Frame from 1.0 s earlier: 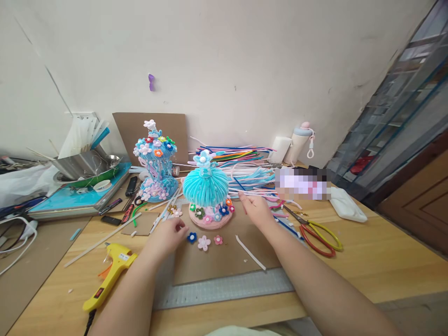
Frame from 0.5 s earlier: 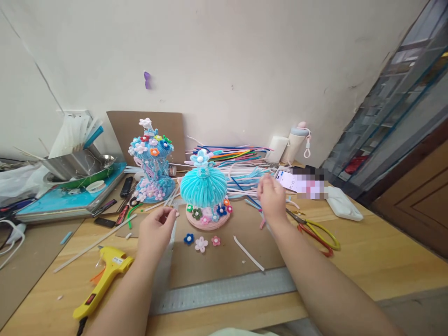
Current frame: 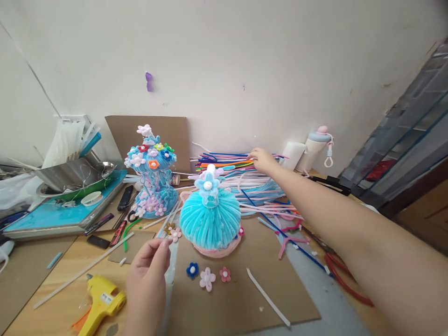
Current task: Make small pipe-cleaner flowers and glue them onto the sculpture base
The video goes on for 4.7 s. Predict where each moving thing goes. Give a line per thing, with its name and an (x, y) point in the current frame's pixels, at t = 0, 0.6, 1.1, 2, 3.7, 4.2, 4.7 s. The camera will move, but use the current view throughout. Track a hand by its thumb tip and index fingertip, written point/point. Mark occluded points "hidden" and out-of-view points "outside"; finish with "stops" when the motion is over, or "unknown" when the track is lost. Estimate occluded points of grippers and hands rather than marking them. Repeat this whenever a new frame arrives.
bundle of multicolored pipe cleaners: (234, 161) (237, 160) (232, 150) (235, 157) (249, 176) stops
left hand: (168, 240)/(169, 244) (180, 243)/(178, 248) (190, 241)/(188, 248) (194, 242)/(191, 251) outside outside outside
right hand: (253, 159)/(246, 160) (236, 168)/(231, 155) (239, 159)/(240, 151) (243, 152)/(242, 145) unknown

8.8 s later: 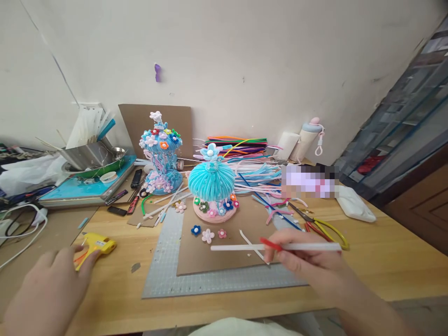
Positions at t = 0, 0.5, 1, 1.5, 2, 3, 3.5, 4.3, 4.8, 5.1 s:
red pipe cleaner: (274, 246) (258, 241) (291, 250) (257, 282) (227, 282) (225, 277) (223, 285) (220, 279) (220, 273) (220, 274)
long translucent glue stick: (276, 247) (203, 251) (197, 268) (219, 266) (219, 280) (216, 285) (214, 287) (212, 282) (215, 274) (212, 276)
left hand: (100, 247)/(91, 251) (208, 254)/(212, 252) (200, 268)/(200, 270) (222, 269)/(222, 273) (222, 278)/(218, 287) (232, 294)/(223, 300) (217, 281)/(207, 289) (214, 279)/(205, 287) (217, 271)/(208, 281) (211, 273)/(202, 281)
right hand: (277, 252)/(266, 252) (252, 244)/(253, 251) (258, 228)/(254, 229) (230, 271)/(234, 286) (232, 284)/(236, 299) (234, 289)/(237, 288) (237, 284)/(228, 289) (236, 280)/(227, 285) (235, 282)/(233, 290) (238, 285)/(234, 292)

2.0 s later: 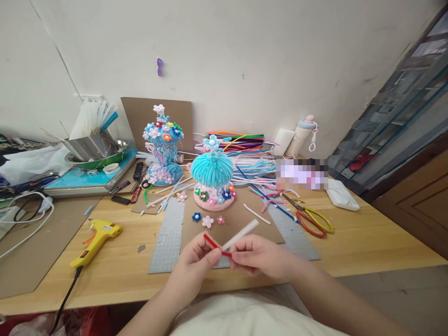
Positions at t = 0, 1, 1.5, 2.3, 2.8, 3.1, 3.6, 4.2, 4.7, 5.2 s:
red pipe cleaner: (225, 253) (224, 250) (222, 255) (219, 251) (220, 247) (219, 246) (221, 262) (221, 241) (231, 244) (235, 243)
long translucent glue stick: (218, 251) (216, 255) (215, 256) (213, 253) (215, 248) (212, 248) (221, 261) (216, 250) (218, 250) (226, 248)
left hand: (222, 248)/(217, 257) (230, 263)/(222, 268) (217, 250)/(208, 259) (214, 249)/(206, 258) (217, 245)/(209, 254) (212, 244)/(203, 253) (220, 261)/(221, 267) (220, 239)/(218, 240) (226, 233)/(223, 236) (232, 230)/(229, 235)
right hand: (229, 255)/(233, 267) (231, 258)/(234, 259) (234, 254)/(226, 259) (233, 251)/(225, 256) (232, 251)/(231, 258) (235, 253)/(232, 260) (225, 261)/(214, 266) (225, 247)/(227, 259) (233, 250)/(225, 244) (233, 248)/(227, 243)

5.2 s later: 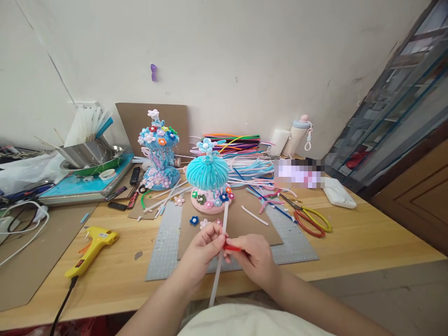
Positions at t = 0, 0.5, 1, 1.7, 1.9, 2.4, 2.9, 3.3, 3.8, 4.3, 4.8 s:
red pipe cleaner: (232, 247) (237, 246) (233, 250) (225, 254) (230, 257) (236, 260) (241, 236) (225, 249) (232, 249) (227, 237) (231, 236)
long translucent glue stick: (221, 254) (223, 256) (250, 282) (214, 253) (214, 250) (222, 266) (154, 207) (162, 213) stops
left hand: (228, 235)/(226, 240) (232, 240)/(229, 245) (228, 277)/(246, 271) (218, 245)/(222, 245) (218, 255)/(224, 241) (220, 270)/(215, 276) (154, 217)/(155, 210) (215, 250)/(220, 234) (211, 247)/(211, 245) (213, 245)/(211, 240) (211, 242)/(210, 235)
right hand: (230, 253)/(224, 247) (232, 249)/(230, 256) (233, 264)/(238, 267) (221, 247)/(228, 259) (224, 246)/(225, 251) (224, 264)/(228, 261) (237, 233)/(229, 226) (220, 242)/(210, 227) (235, 258)/(228, 249) (232, 233)/(229, 233) (247, 231)/(238, 226)

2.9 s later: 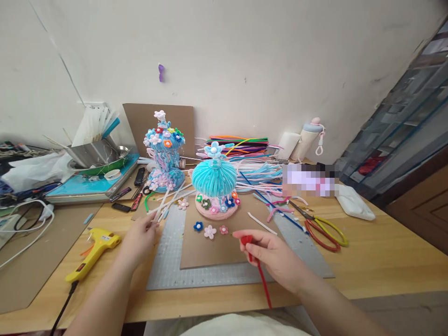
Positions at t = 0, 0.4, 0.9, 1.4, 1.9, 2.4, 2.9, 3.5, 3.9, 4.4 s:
red pipe cleaner: (250, 248) (233, 264) (241, 264) (236, 249) (239, 249) (229, 265) (225, 270) (229, 263) (228, 262) (230, 269)
long translucent glue stick: (158, 211) (167, 219) stops
left hand: (158, 221)/(159, 213) (223, 264)/(228, 246) (219, 261)/(218, 257) (220, 257)/(218, 252) (218, 254)/(217, 245) (223, 269)/(217, 258) (229, 276)/(229, 274) (223, 269)/(223, 263) (221, 264)/(216, 259) (230, 271)/(225, 261)
right hand: (246, 244)/(237, 235) (229, 256)/(217, 236) (245, 275)/(237, 266) (241, 245)/(237, 245) (258, 244)/(248, 238) (243, 263)/(255, 283) (234, 267)/(239, 282) (240, 263)/(240, 270) (239, 255)/(236, 255) (237, 264)/(232, 266)

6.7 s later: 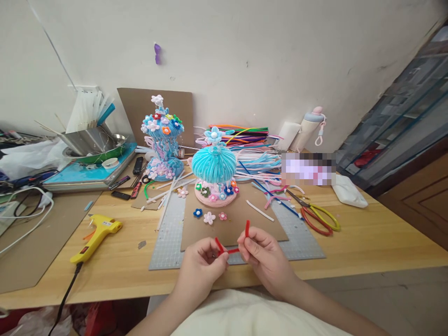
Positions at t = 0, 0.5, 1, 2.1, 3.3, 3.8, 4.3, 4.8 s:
red pipe cleaner: (232, 250) (231, 251) (240, 281) (233, 257) (226, 260) (228, 255) (228, 265) (225, 253)
left hand: (229, 254)/(227, 259) (228, 255)/(225, 261) (226, 260)/(226, 267) (226, 261)/(226, 269) (231, 270)/(230, 274) (229, 257)/(225, 261) (229, 273)/(226, 273) (226, 255)/(225, 261)
right hand: (245, 239)/(240, 243) (244, 236)/(240, 241) (226, 280)/(213, 252) (247, 223)/(253, 234) (229, 270)/(222, 263) (231, 260)/(230, 259) (232, 271)/(230, 269) (232, 257)/(230, 261)

